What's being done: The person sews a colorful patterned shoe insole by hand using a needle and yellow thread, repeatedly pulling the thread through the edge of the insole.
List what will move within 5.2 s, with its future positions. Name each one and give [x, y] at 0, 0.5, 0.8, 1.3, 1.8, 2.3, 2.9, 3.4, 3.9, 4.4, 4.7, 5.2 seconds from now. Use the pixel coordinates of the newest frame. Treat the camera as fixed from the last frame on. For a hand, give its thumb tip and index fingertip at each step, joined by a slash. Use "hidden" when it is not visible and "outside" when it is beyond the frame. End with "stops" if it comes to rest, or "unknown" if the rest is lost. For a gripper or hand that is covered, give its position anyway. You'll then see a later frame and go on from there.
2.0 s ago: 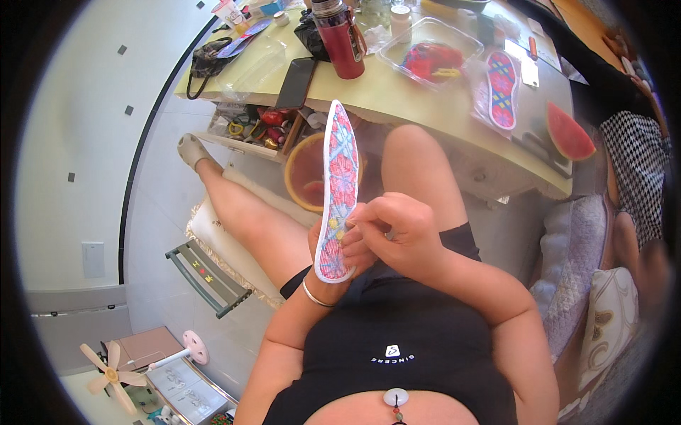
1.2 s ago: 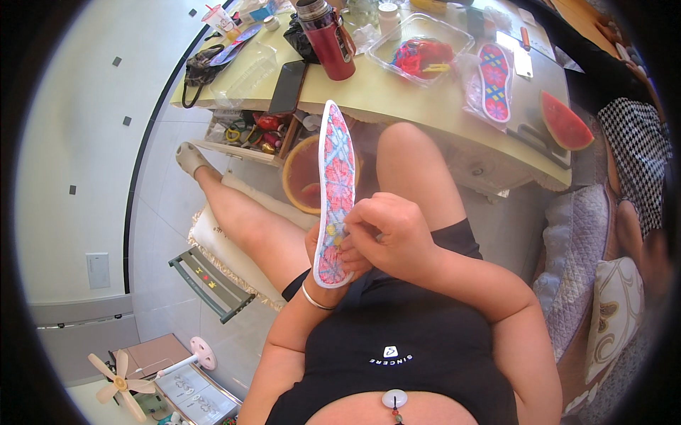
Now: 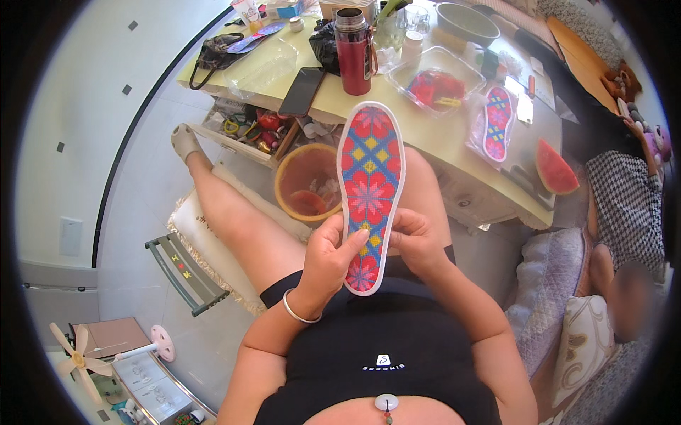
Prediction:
colorful embroidered insole: [369, 197] [367, 200] [360, 195] [336, 186] [346, 187] [348, 187] [368, 190] [360, 190] [357, 187] [352, 183] [354, 184] [351, 189]
needle with yellow thread: [374, 223] [381, 217] [385, 213] [529, 173] [372, 221] [371, 223] [368, 227] [386, 227] [401, 210] [495, 193] [423, 198] [377, 222]
left hand: [364, 231]/[369, 215] [370, 240]/[373, 220] [366, 235]/[367, 220] [346, 223]/[345, 214] [354, 227]/[354, 215] [357, 229]/[355, 220] [357, 232]/[352, 224] [363, 230]/[367, 212] [362, 224]/[366, 209] [357, 222]/[359, 209] [360, 221]/[362, 208] [348, 220]/[357, 223]
right hand: [381, 231]/[377, 229] [384, 228]/[376, 224] [388, 225]/[390, 213] [563, 173]/[558, 166] [383, 225]/[383, 223] [381, 230]/[383, 229] [376, 228]/[380, 227] [380, 216]/[373, 213] [420, 189]/[409, 186] [516, 178]/[515, 175] [432, 199]/[429, 195] [389, 216]/[385, 218]

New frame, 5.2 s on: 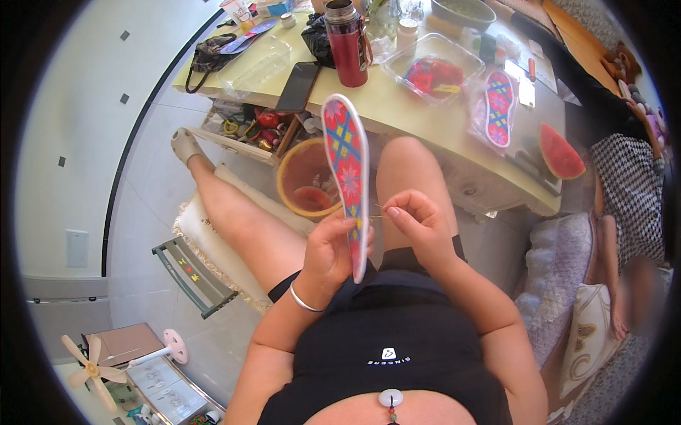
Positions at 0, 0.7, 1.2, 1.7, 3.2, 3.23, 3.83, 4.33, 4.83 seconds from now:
colorful embroidered insole: [350, 184] [334, 190] [352, 186] [371, 192] [340, 180] [340, 180] [341, 180] [349, 181] [347, 186]
needle with yellow thread: [379, 216] [347, 228] [373, 222] hidden [374, 213] [371, 214] [367, 216] [366, 219] [384, 234]
left hand: [349, 216]/[358, 218] [323, 211]/[343, 223] [347, 217]/[360, 208] [368, 230]/[373, 215] [350, 217]/[350, 208] [350, 217]/[350, 208] [351, 221]/[350, 212] [355, 226]/[349, 226] [356, 230]/[357, 204]
right hand: [391, 209]/[387, 211] [354, 233]/[359, 227] [379, 222]/[374, 220] [387, 223]/[380, 221] [388, 218]/[387, 213] [385, 219]/[385, 214] [378, 222]/[380, 219] [376, 224]/[379, 223] [378, 215]/[376, 220]

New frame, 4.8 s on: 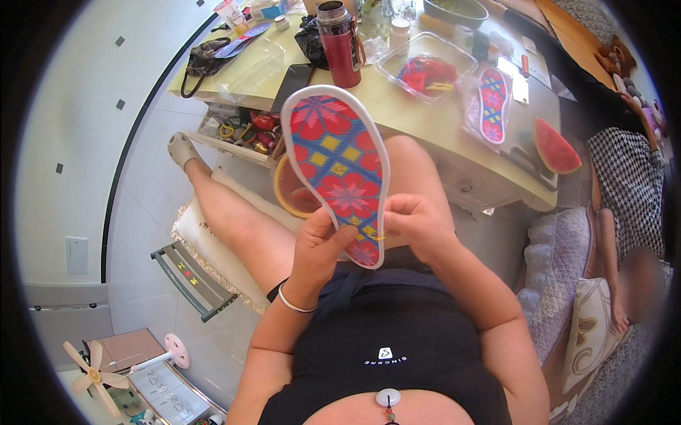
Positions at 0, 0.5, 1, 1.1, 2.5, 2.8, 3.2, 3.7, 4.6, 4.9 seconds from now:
colorful embroidered insole: [343, 186] [316, 184] [324, 188] [324, 188] [355, 188] [361, 186] [355, 187] [354, 187] [344, 180] [345, 181]
needle with yellow thread: [381, 233] [429, 190] [336, 227] [339, 227] hidden hidden [386, 207] [405, 217] [369, 216] [369, 217]
left hand: [353, 229]/[353, 203] [331, 223]/[334, 196] [319, 217]/[332, 230] [316, 217]/[334, 230] [357, 224]/[361, 204] [362, 225]/[365, 207] [365, 229]/[364, 207] [359, 227]/[359, 208] stops
right hand: [374, 214]/[372, 219] [463, 153]/[458, 154] [358, 220]/[359, 218] [352, 225]/[352, 222] [376, 218]/[372, 219] [377, 218]/[368, 216] [392, 216]/[392, 208] [455, 180]/[443, 185] [381, 222]/[382, 220] [379, 223]/[381, 220]

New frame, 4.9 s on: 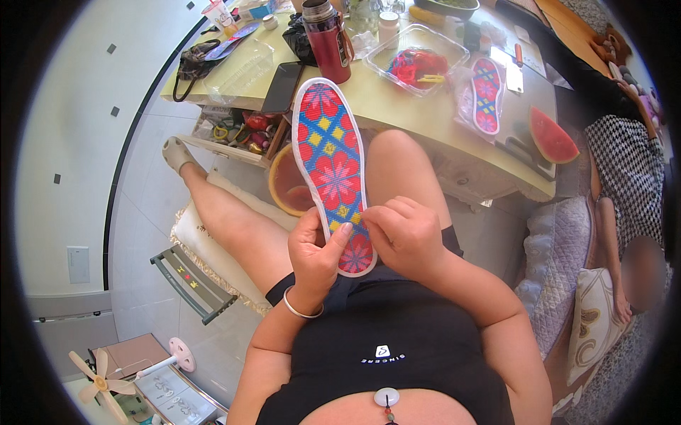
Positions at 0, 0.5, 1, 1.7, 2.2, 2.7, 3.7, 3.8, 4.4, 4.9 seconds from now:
colorful embroidered insole: [334, 178] [349, 180] [362, 181] [321, 182] [282, 198] [283, 198] [285, 199] [285, 200] [280, 202] [278, 201]
left hand: [348, 225]/[345, 207] [352, 230]/[343, 219] [354, 230]/[349, 225] [328, 220]/[320, 201] [288, 214]/[294, 203] unknown
right hand: [371, 220]/[373, 217] [367, 229]/[374, 228] [366, 226]/[369, 226] [393, 223]/[407, 191] [412, 219]/[413, 217] stops

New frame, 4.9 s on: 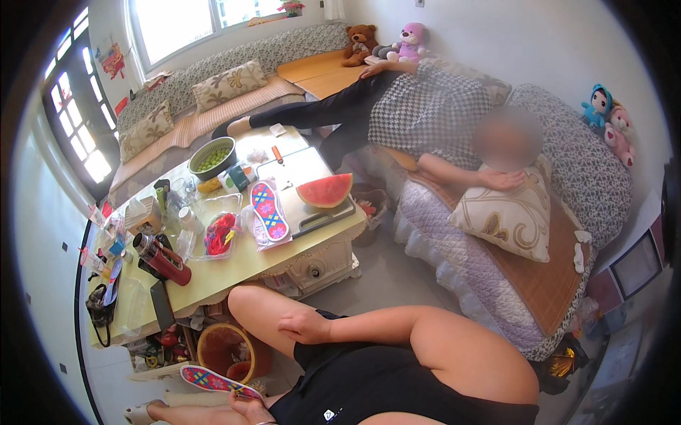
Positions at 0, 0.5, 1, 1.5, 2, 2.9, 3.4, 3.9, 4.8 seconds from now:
colorful embroidered insole: [221, 384] [220, 383] [220, 383] [219, 383] [222, 381] [224, 384] [225, 383] [222, 378] [220, 369]
right hand: [284, 332]/[283, 329] [285, 332]/[283, 330] [284, 333]/[281, 330] [282, 333]/[282, 331] [257, 314]/[257, 316] [278, 351]/[276, 350] stops

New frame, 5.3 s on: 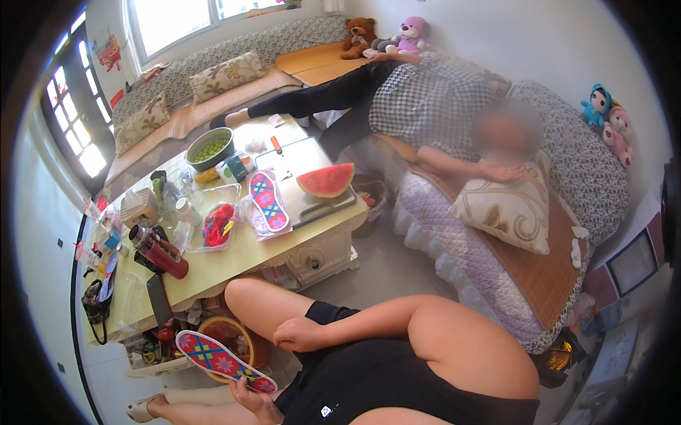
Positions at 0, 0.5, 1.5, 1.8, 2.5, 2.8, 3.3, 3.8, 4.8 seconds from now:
colorful embroidered insole: [225, 362] [217, 355] [223, 343] [226, 349] [235, 341] [226, 345] [222, 344] [224, 356] [228, 342]
needle with yellow thread: hidden hidden hidden [248, 331] [266, 311] [273, 304] [286, 280] [237, 367] hidden
left hand: [242, 379]/[232, 367] [238, 369]/[230, 364] [249, 362]/[248, 361] [243, 366]/[233, 356] [254, 360]/[248, 350] [244, 359]/[238, 349] [240, 359]/[233, 350] [228, 368]/[246, 369] [241, 359]/[240, 348]
right hand: [282, 345]/[282, 343] [275, 251]/[271, 243] [254, 358]/[257, 353] [247, 332]/[250, 331] [254, 331]/[255, 333] [265, 281]/[265, 279] [278, 249]/[277, 251] [243, 361]/[241, 359] [256, 345]/[258, 348]

